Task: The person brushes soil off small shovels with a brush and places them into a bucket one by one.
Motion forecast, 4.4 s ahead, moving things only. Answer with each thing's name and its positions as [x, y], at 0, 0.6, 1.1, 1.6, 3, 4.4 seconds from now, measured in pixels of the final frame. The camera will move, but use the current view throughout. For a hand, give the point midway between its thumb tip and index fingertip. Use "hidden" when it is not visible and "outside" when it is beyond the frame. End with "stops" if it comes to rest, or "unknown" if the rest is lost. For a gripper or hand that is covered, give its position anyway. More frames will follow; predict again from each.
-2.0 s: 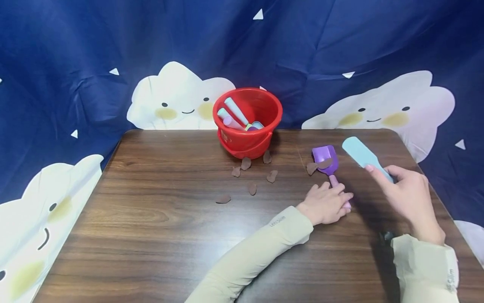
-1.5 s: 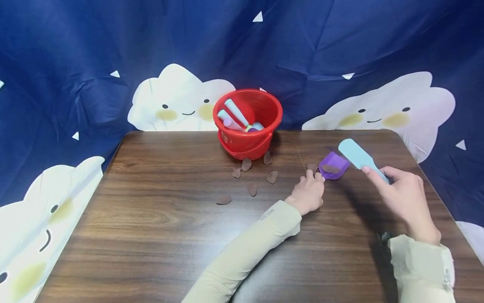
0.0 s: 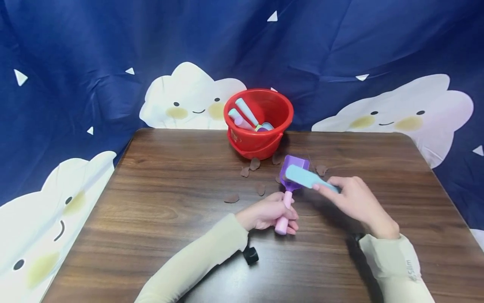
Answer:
purple toy shovel with pink handle: [290, 190] [259, 198] [259, 203] [254, 203] [247, 206] [254, 204]
light blue brush: [310, 180] [273, 188] [281, 175] [266, 193] [271, 175] [290, 166]
left hand: [302, 211] [273, 216] [270, 223] [267, 220] [259, 223] [265, 219]
right hand: [326, 191] [293, 197] [294, 185] [286, 198] [286, 187] [303, 176]

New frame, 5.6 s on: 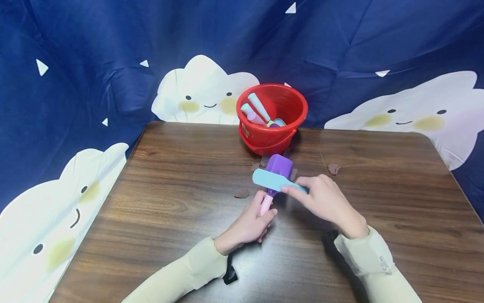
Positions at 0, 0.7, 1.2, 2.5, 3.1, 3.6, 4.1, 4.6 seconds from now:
purple toy shovel with pink handle: [271, 194] [267, 189] [266, 189] [260, 188] [260, 188] [247, 161] [261, 124] [271, 119]
light blue brush: [278, 183] [287, 170] [299, 162] [290, 162] [294, 169] [316, 163] [328, 190] [327, 198]
left hand: [280, 206] [278, 205] [276, 208] [270, 207] [267, 208] [253, 180] [261, 133] [268, 123]
right hand: [296, 193] [303, 180] [314, 176] [307, 178] [313, 183] [334, 180] [347, 203] [346, 212]

